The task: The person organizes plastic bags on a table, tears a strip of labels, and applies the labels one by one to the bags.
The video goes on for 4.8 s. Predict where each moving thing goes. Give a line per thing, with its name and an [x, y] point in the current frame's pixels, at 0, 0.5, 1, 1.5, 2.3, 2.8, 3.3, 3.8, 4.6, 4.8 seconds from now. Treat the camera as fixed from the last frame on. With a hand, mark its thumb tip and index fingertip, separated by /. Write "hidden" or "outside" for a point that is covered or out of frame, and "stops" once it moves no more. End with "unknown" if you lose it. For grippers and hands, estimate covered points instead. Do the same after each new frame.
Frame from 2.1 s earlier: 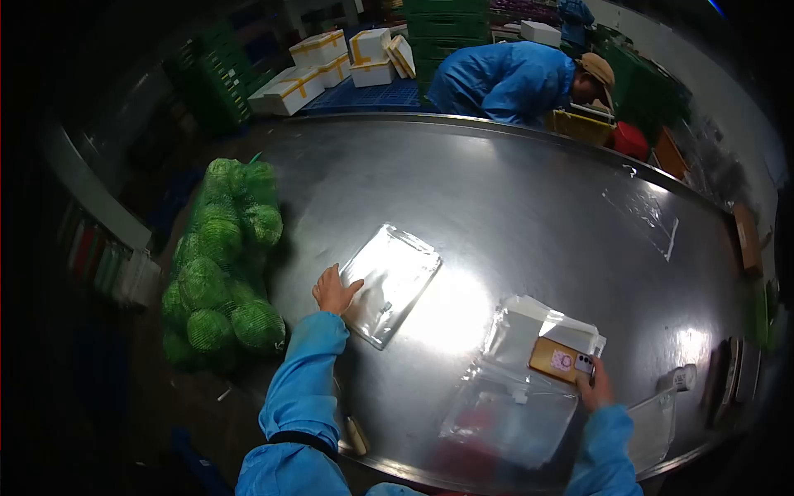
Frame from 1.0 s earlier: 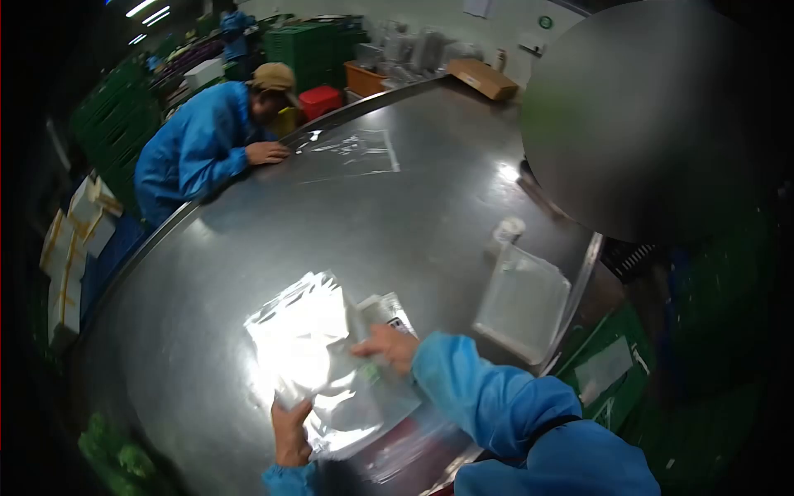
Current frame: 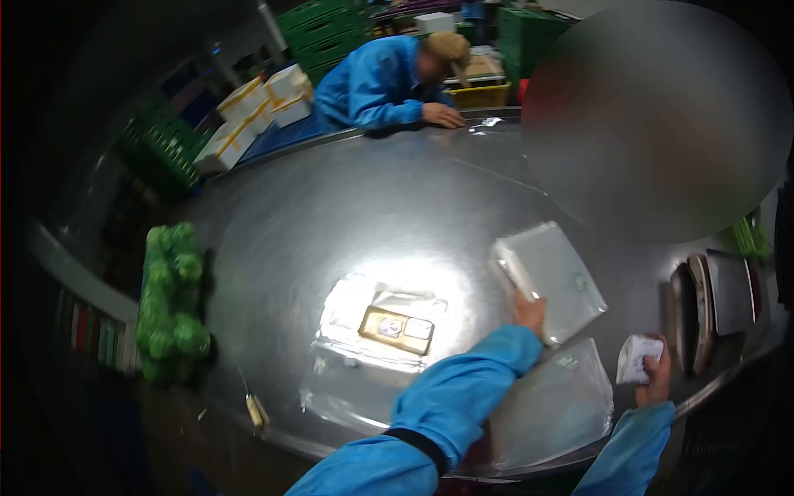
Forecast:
roll of white printed labels: [639, 360] [395, 429] [327, 435] [332, 478] outside outside outside outside outside outside
left hand: [541, 300]/[526, 287] [385, 421]/[394, 408] [293, 416]/[310, 416] [322, 449]/[342, 458] outside outside outside outside outside outside
right hand: [645, 358]/[647, 333] [387, 439]/[394, 409] [312, 436]/[319, 426] [376, 494]/[373, 478] outside outside outside outside outside outside

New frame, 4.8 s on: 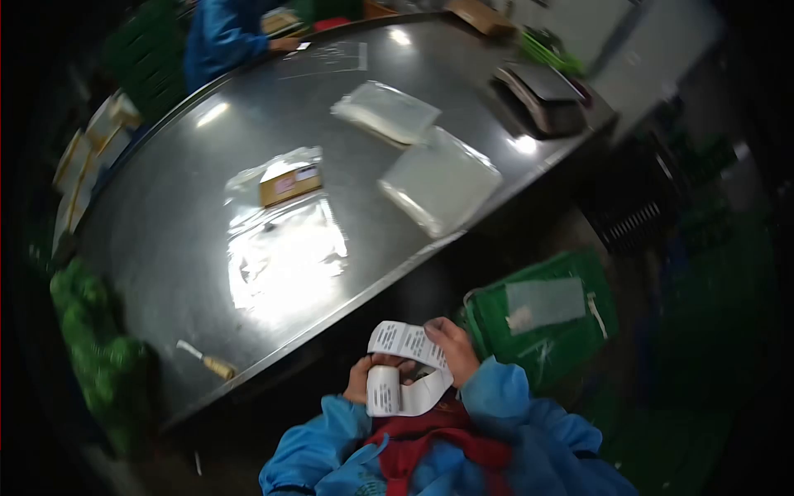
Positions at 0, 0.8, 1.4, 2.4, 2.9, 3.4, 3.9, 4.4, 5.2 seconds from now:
roll of white printed labels: [387, 387] [461, 409] [418, 397] [287, 386] [264, 364] [279, 296] [284, 293] [258, 299] [287, 299]
left hand: [377, 360]/[394, 354] [468, 402]/[471, 390] [418, 385]/[409, 368] [296, 364]/[290, 353] [256, 377]/[264, 363] [278, 313]/[281, 306] [278, 282]/[282, 280] [252, 302]/[248, 279] [276, 275]/[290, 278]
right hand: [432, 329]/[430, 329] [677, 328]/[680, 313] [754, 268]/[760, 252] [586, 282]/[558, 269] [274, 357]/[274, 353] [282, 285]/[286, 281] [281, 272]/[280, 270] [279, 251]/[281, 256] [287, 242]/[285, 248]

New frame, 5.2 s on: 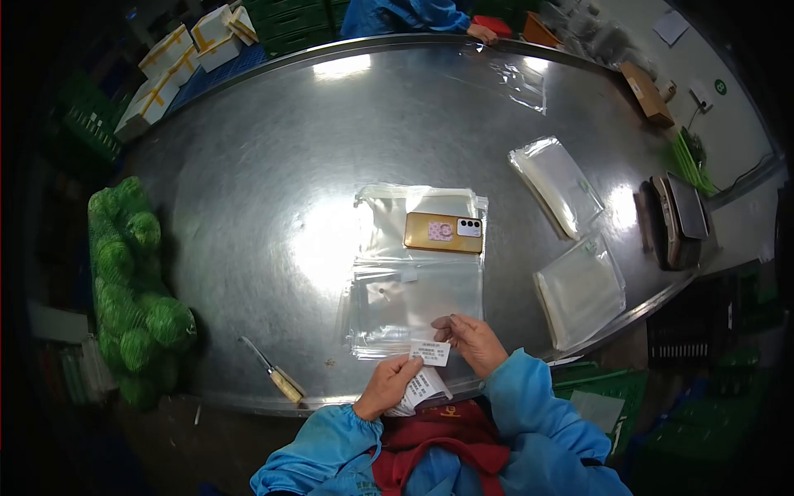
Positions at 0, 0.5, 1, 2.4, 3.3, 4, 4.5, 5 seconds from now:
roll of white printed labels: [422, 388] [403, 391] [381, 387] [352, 458] [442, 451] [475, 420] [474, 412] [463, 392]
single white printed label: [429, 352] [439, 279] [442, 281] hidden hidden hidden hidden hidden
cut plastic bottle with yellow cap: hidden hidden hidden hidden hidden hidden [509, 328] [449, 370]
thin wooden stick: hidden hidden hidden hidden hidden hidden [502, 325] [440, 371]
left hand: [418, 360]/[429, 363] [407, 380]/[408, 362] [357, 392]/[359, 370] [351, 468]/[352, 462] [399, 481]/[407, 474] [501, 347]/[504, 334] [497, 332]/[500, 327] [434, 382]/[438, 378]
right hand: [444, 329]/[436, 331] [446, 277]/[451, 269] [452, 315]/[450, 303] [342, 379]/[342, 363] [443, 452]/[451, 442] [470, 428]/[481, 422] [471, 417]/[480, 408] [461, 405]/[470, 389]

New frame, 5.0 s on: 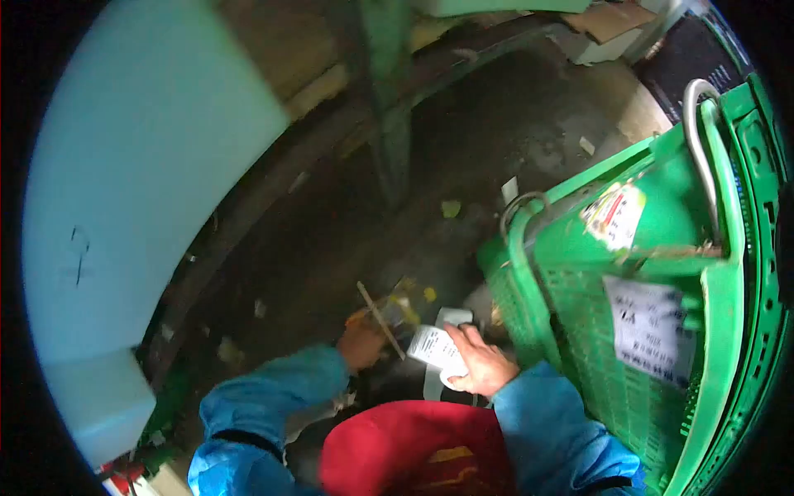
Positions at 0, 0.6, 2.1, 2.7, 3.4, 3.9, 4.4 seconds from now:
roll of white printed labels: [437, 347] [397, 373] [409, 343] [449, 349] [419, 309] [406, 340] [408, 347]
cut plastic bottle with yellow cap: [399, 308] [375, 313] [383, 328] [395, 311] [384, 337] [374, 348] [375, 351]
thin wooden stick: [381, 320] [360, 320] [348, 328] [352, 318] [360, 340] [341, 367] [358, 370]
left hand: [381, 348]/[387, 334] [356, 324]/[355, 304] [317, 317]/[325, 320] [315, 314]/[321, 317] [332, 331]/[338, 333] [316, 368]/[319, 366] [342, 380]/[338, 367]
right hand: [451, 381]/[449, 328] [425, 381]/[394, 352] [407, 346]/[418, 317] [476, 328]/[488, 311] [421, 311]/[430, 274] [397, 340]/[412, 311] [406, 359]/[417, 328]

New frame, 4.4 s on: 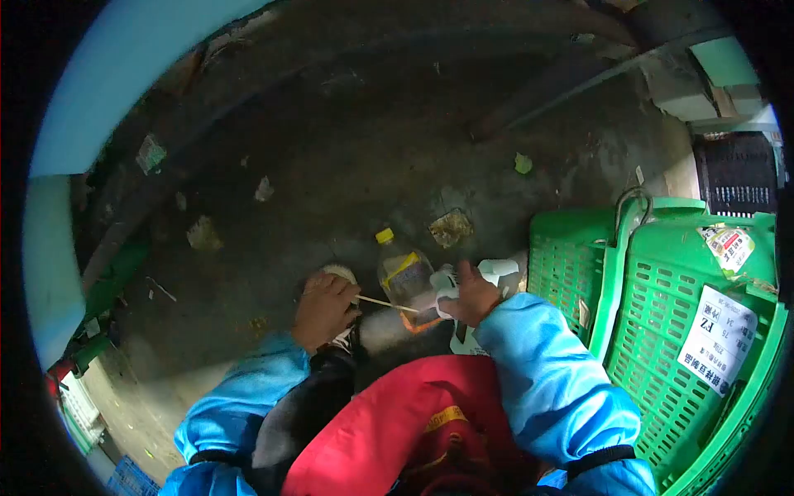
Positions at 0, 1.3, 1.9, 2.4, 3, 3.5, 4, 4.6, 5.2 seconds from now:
roll of white printed labels: [445, 290] [423, 288] [399, 296] [386, 304] [381, 303] [379, 296] [376, 306] [397, 297] [434, 300]
cut plastic bottle with yellow cap: [408, 284] [395, 289] [385, 287] [385, 288] [379, 293] [389, 290] [389, 298] [432, 296] [476, 295]
thin wooden stick: [378, 301] [377, 308] [367, 310] [356, 311] [350, 312] [355, 303] [349, 307] hidden hidden
left hand: [354, 309]/[354, 291] [366, 315]/[367, 306] [354, 317]/[354, 310] [369, 324]/[359, 284] [366, 326]/[364, 288] [372, 313]/[366, 280] [365, 323]/[364, 292] [399, 329]/[400, 273] [442, 334]/[447, 270]
right hand: [440, 304]/[461, 272] [418, 305]/[435, 262] [423, 296]/[417, 286] [404, 313]/[402, 300] [403, 315]/[410, 315] [363, 335]/[376, 339] [400, 327]/[404, 313] [461, 317]/[448, 257] [517, 325]/[480, 255]

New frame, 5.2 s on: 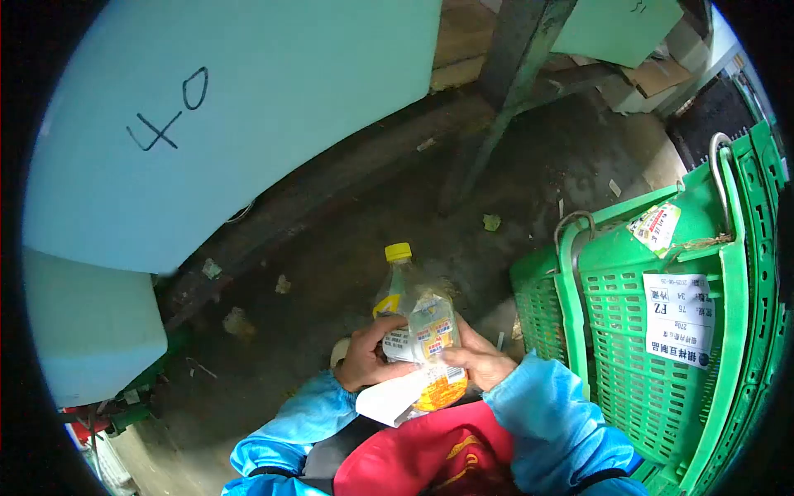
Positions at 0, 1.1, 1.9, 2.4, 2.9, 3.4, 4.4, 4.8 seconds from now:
roll of white printed labels: [402, 345] [407, 344] [400, 320] [408, 329] [400, 306] [389, 276] hidden hidden
cut plastic bottle with yellow cap: [422, 335] [430, 328] [415, 308] [421, 310] [405, 291] [385, 268] hidden hidden
thin wooden stick: hidden hidden [443, 315] [446, 317] [429, 297] [386, 276] hidden hidden
left hand: [414, 370]/[408, 323] [410, 368]/[398, 323] [404, 333]/[383, 303] [417, 347]/[402, 308] [400, 320]/[389, 291] [371, 301]/[353, 275] unknown
right hand: [446, 349]/[428, 307] [461, 334]/[429, 314] [456, 324]/[450, 307] [453, 318]/[454, 314] [465, 295]/[464, 295] [465, 338]/[468, 335] unknown

